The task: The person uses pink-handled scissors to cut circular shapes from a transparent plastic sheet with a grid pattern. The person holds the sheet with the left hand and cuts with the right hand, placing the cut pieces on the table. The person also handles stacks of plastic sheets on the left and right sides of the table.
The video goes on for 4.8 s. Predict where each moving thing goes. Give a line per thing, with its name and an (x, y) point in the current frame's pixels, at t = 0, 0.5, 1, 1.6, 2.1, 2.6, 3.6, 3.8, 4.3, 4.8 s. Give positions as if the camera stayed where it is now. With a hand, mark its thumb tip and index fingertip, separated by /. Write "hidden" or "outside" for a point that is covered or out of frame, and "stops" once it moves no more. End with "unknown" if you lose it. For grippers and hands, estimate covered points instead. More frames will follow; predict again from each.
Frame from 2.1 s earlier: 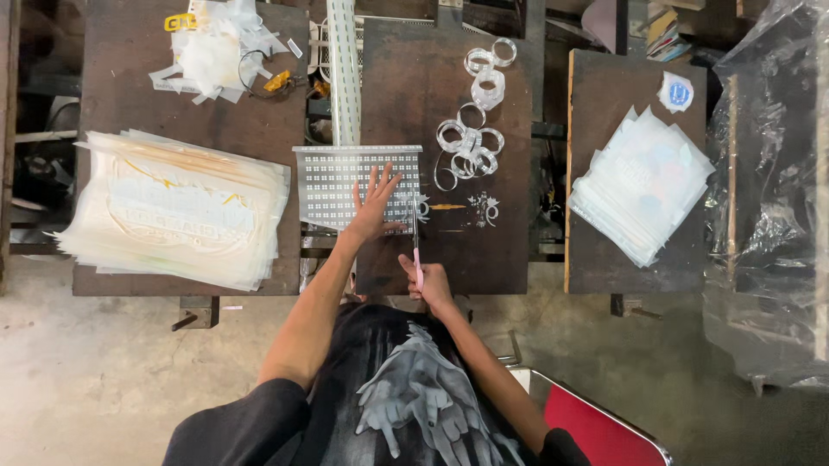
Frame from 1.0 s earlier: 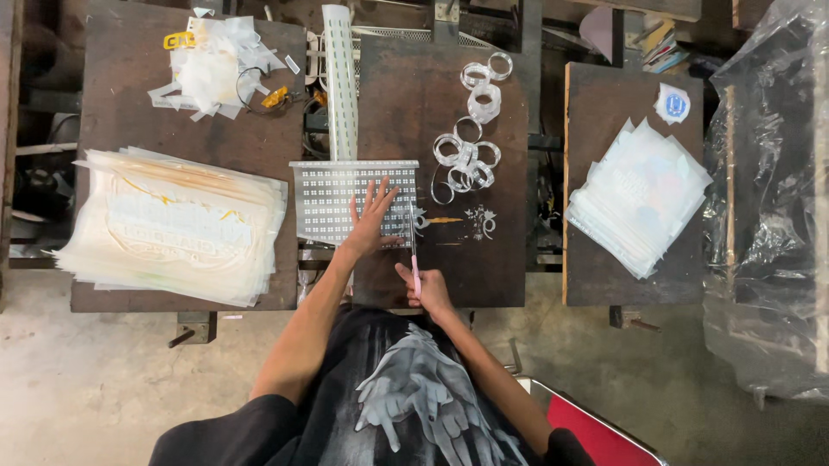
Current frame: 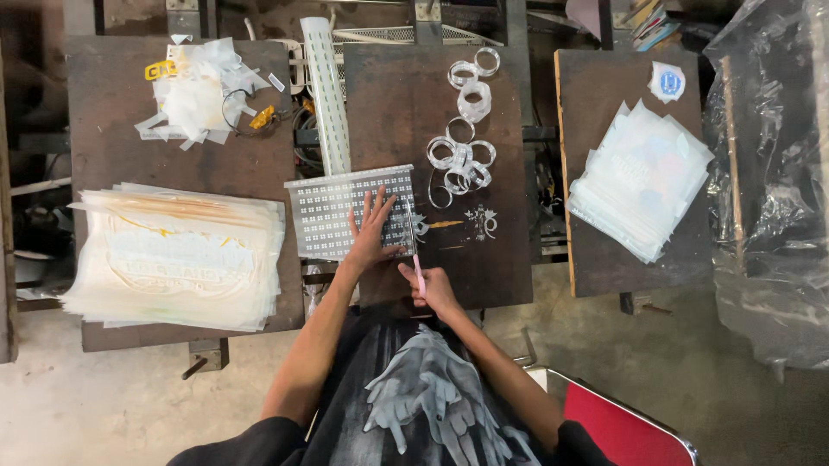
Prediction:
pink-handled scissors: (416, 259) (416, 254) (415, 249) (414, 246) (414, 240) (412, 236) (411, 226) (412, 224) (411, 217) (409, 211)
left hand: (404, 253)/(396, 195) (404, 253)/(396, 194) (403, 251)/(394, 187) (402, 248)/(395, 177) stops
right hand: (398, 266)/(413, 286) (398, 261)/(415, 282) (395, 257)/(412, 278) (393, 254)/(410, 275) (393, 250)/(411, 270) (393, 246)/(411, 266) (392, 235)/(409, 252) (392, 233)/(408, 251) (389, 224)/(404, 245) (390, 217)/(406, 239)

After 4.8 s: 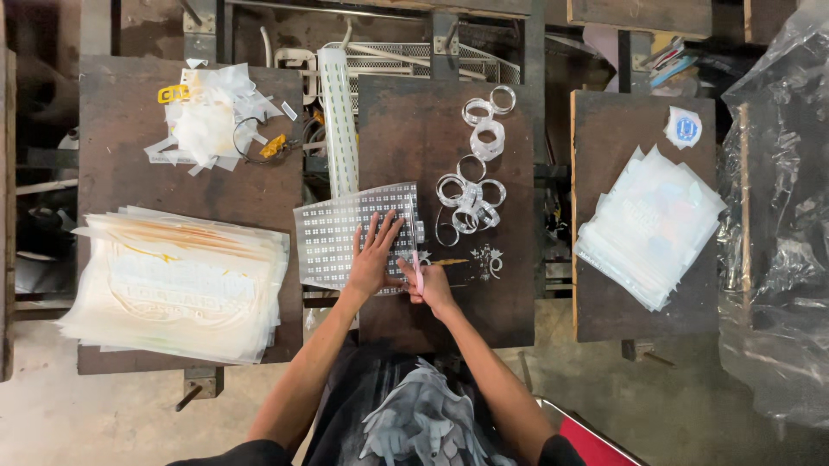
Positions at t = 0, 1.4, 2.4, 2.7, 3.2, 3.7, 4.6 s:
pink-handled scissors: (416, 255) (414, 240) (456, 215) (444, 258) (440, 284) (465, 261) (441, 356)
transparent grid-patterned plastic sheet: (358, 239) (358, 239) (356, 249) (356, 248) (357, 251) (369, 247) (373, 252)
right hand: (396, 260)/(411, 283) (393, 248)/(410, 269) (428, 227)/(446, 248) (423, 278)/(453, 290) (421, 301)/(447, 317) (445, 279)/(467, 290) (420, 377)/(431, 388)

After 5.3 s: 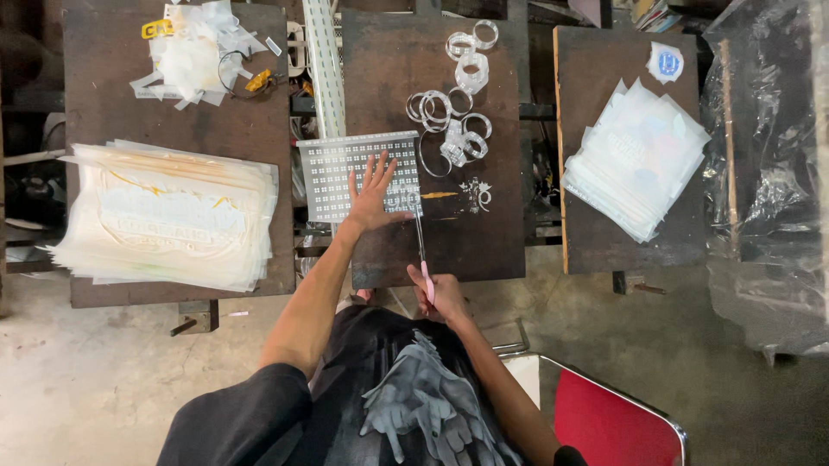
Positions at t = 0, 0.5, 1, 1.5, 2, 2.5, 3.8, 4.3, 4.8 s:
pink-handled scissors: (424, 261) (424, 261) (424, 262) (423, 263) (422, 259) (422, 255) (422, 247) (421, 244) (418, 240)
right hand: (406, 270)/(419, 302) (405, 271)/(420, 301) (404, 273)/(419, 297) (404, 274)/(419, 296) (403, 267)/(417, 289) (404, 266)/(420, 288) (402, 257)/(417, 278) stops

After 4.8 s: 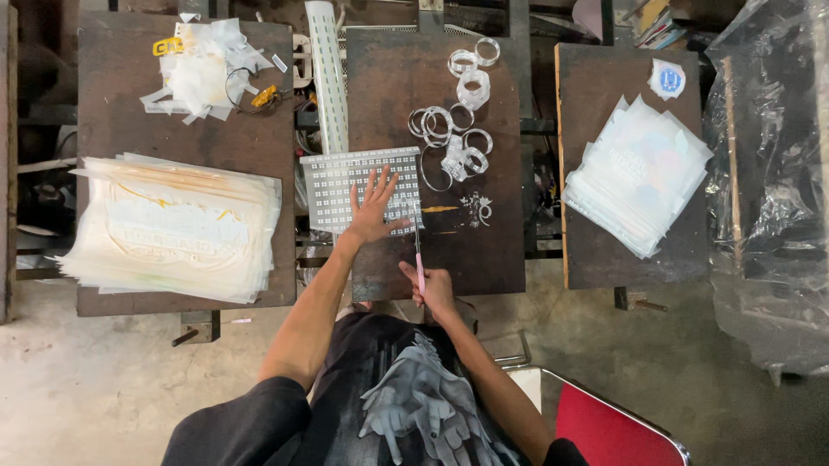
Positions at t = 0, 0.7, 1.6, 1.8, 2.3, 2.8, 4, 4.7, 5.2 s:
pink-handled scissors: (418, 254) (417, 248) (417, 243) (416, 243) (417, 238) (415, 237) (416, 229) stops
right hand: (399, 264)/(414, 287) (397, 256)/(413, 280) (395, 250)/(410, 273) (394, 251)/(409, 273) (395, 246)/(411, 269) (394, 244)/(409, 266) (397, 238)/(412, 260) (396, 235)/(411, 257) (396, 231)/(410, 254)

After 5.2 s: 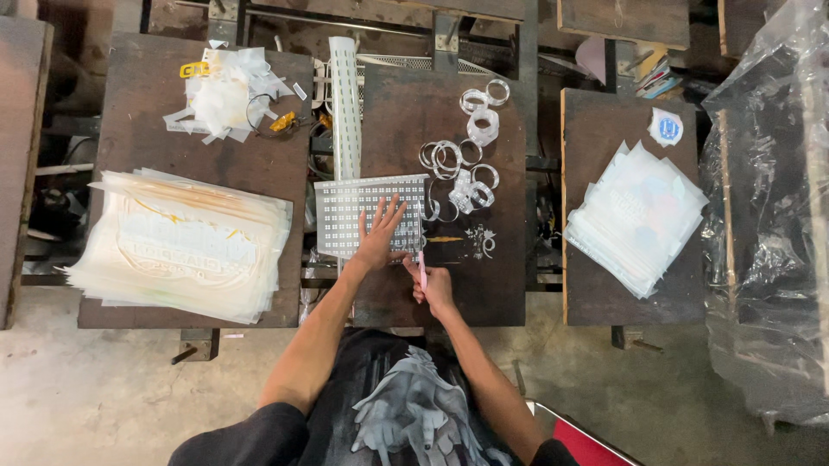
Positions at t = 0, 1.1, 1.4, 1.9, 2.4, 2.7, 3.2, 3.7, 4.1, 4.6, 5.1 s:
pink-handled scissors: (421, 254) (421, 248) (421, 243) (422, 240) (422, 234) (422, 234) (421, 228) (422, 225) (422, 221) (423, 224) (421, 214)
left hand: (408, 257)/(406, 202) (404, 256)/(407, 201) (404, 256)/(407, 202) (404, 254)/(407, 199) (405, 254)/(408, 199) (405, 252)/(408, 197) (410, 253)/(408, 197) (411, 252)/(408, 196) (411, 251)/(409, 194) (407, 254)/(407, 181) (408, 255)/(406, 180)
right hand: (403, 259)/(416, 282) (403, 252)/(416, 274) (402, 247)/(414, 270) (403, 246)/(416, 268) (402, 240)/(415, 263) (403, 240)/(415, 261) (403, 234)/(414, 256) (404, 232)/(418, 253) (403, 227)/(417, 250) (403, 230)/(415, 249) (403, 219)/(415, 242)

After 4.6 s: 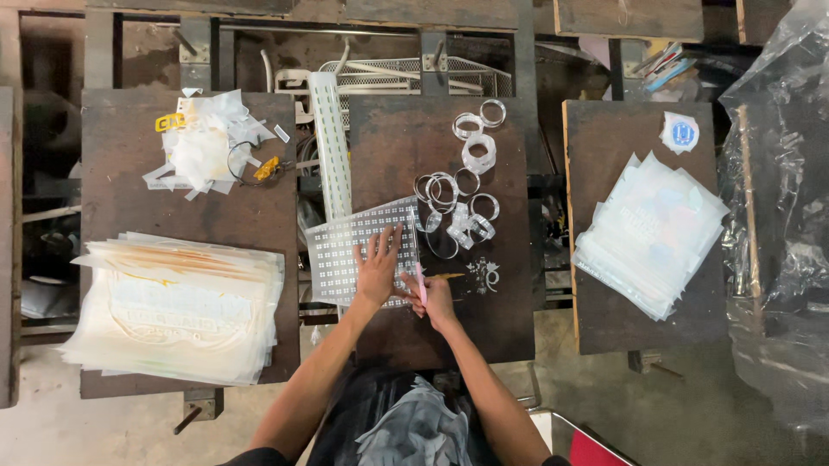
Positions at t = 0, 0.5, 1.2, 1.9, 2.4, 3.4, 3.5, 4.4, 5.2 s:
pink-handled scissors: (420, 268) (418, 258) (417, 250) (417, 249) (420, 249) (432, 358) (429, 367) (423, 357) (422, 361)
transparent grid-patterned plastic sheet: (364, 252) (363, 250) (363, 250) (363, 251) (364, 262) (364, 269) (366, 271) (365, 272) (367, 278)
left hand: (405, 301)/(400, 227) (406, 303)/(399, 226) (407, 303)/(399, 225) (405, 302)/(399, 225) (407, 303)/(400, 233) (408, 305)/(395, 265) stops
right hand: (399, 276)/(414, 295) (399, 265)/(413, 287) (400, 258)/(413, 278) (398, 258)/(413, 278) (400, 265)/(415, 283) (413, 369)/(420, 401) (409, 375)/(417, 409) (405, 370)/(420, 398) (403, 373)/(420, 399)

